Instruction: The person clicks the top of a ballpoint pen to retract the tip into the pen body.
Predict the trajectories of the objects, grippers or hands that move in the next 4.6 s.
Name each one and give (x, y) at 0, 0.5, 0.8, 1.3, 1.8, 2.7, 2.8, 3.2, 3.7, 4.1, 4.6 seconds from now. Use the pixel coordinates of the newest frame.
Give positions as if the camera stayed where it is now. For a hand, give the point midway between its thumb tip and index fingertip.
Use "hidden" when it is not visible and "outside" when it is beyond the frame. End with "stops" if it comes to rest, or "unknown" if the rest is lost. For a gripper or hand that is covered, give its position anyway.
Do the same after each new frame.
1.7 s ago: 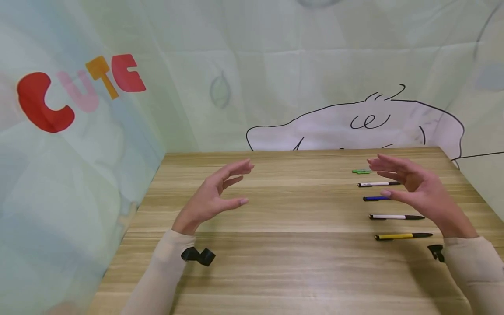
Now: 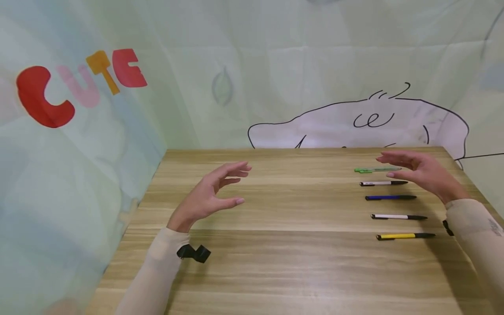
right hand: (373, 164) (368, 166) (366, 167) (363, 170) (361, 171) (363, 169) (365, 169) (367, 167) (367, 165) (364, 165) (359, 166)

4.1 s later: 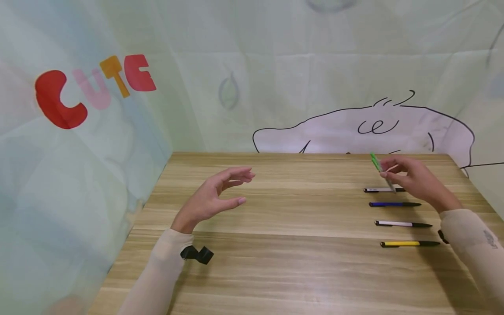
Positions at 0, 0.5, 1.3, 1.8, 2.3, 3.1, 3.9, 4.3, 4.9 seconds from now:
green ballpoint pen: (383, 173) (377, 173) (356, 174) (343, 178) (335, 178) (327, 179) (324, 175) stops
left hand: (240, 185) (241, 182) (254, 179) (264, 175) (275, 172) (299, 166) (314, 165) stops
right hand: (368, 171) (363, 171) (344, 173) (332, 177) (323, 177) (316, 177) (312, 172) stops

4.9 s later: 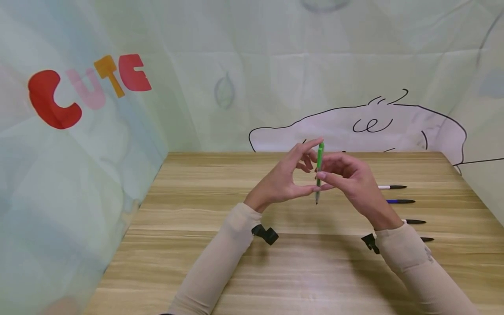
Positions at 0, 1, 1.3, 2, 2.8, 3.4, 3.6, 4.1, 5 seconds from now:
green ballpoint pen: (319, 173) (321, 173) (323, 172) (327, 174) (363, 167) (373, 165) (375, 166) (375, 167) (378, 176)
left hand: (310, 165) (311, 166) (312, 165) (297, 162) (258, 174) (238, 180) (235, 180) (230, 181) (229, 183)
right hand: (308, 169) (309, 167) (310, 166) (314, 169) (345, 164) (354, 162) (356, 163) (357, 166) (361, 177)

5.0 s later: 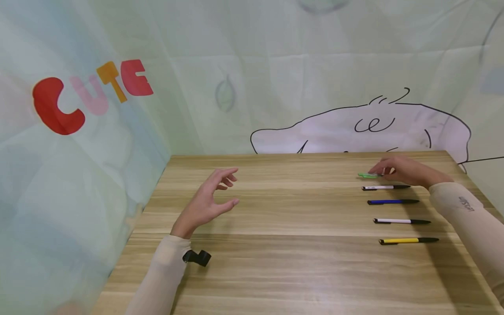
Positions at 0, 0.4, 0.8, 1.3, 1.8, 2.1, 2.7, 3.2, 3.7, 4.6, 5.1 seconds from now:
white and black ballpoint pen: (386, 187) (386, 187) (386, 187) (386, 187) (386, 187) (384, 188) (382, 182) (381, 177) (373, 173) (351, 171) (340, 170)
right hand: (364, 177) (364, 179) (367, 176) (366, 182) (369, 187) (369, 187) (369, 182) (367, 178) (359, 174) (339, 172) (328, 172)

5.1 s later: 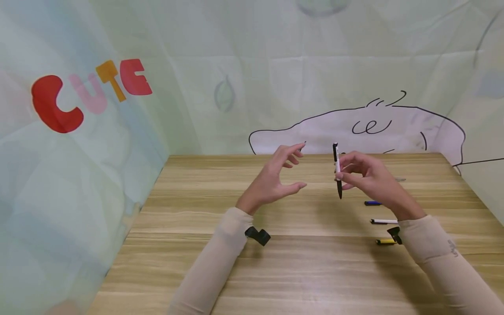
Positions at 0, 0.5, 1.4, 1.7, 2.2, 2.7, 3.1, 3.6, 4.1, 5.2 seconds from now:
white and black ballpoint pen: (338, 171) (327, 169) (319, 169) (319, 170) (318, 170) (319, 169) (318, 170) (331, 164) (339, 165) (363, 171)
left hand: (296, 165) (304, 164) (309, 163) (312, 165) (311, 165) (311, 164) (311, 164) (296, 163) (270, 166) (235, 177)
right hand: (326, 172) (316, 171) (307, 171) (308, 171) (308, 171) (308, 171) (308, 170) (319, 167) (327, 167) (349, 170)

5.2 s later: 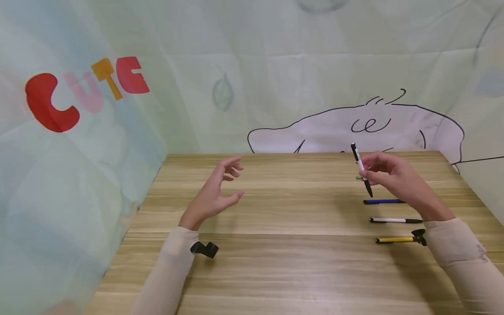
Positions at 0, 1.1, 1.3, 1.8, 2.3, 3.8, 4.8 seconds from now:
white and black ballpoint pen: (362, 170) (377, 179) (380, 181) (382, 181) (384, 184) (384, 188) (378, 188)
right hand: (348, 169) (362, 178) (364, 180) (368, 182) (371, 184) (369, 188) (369, 194)

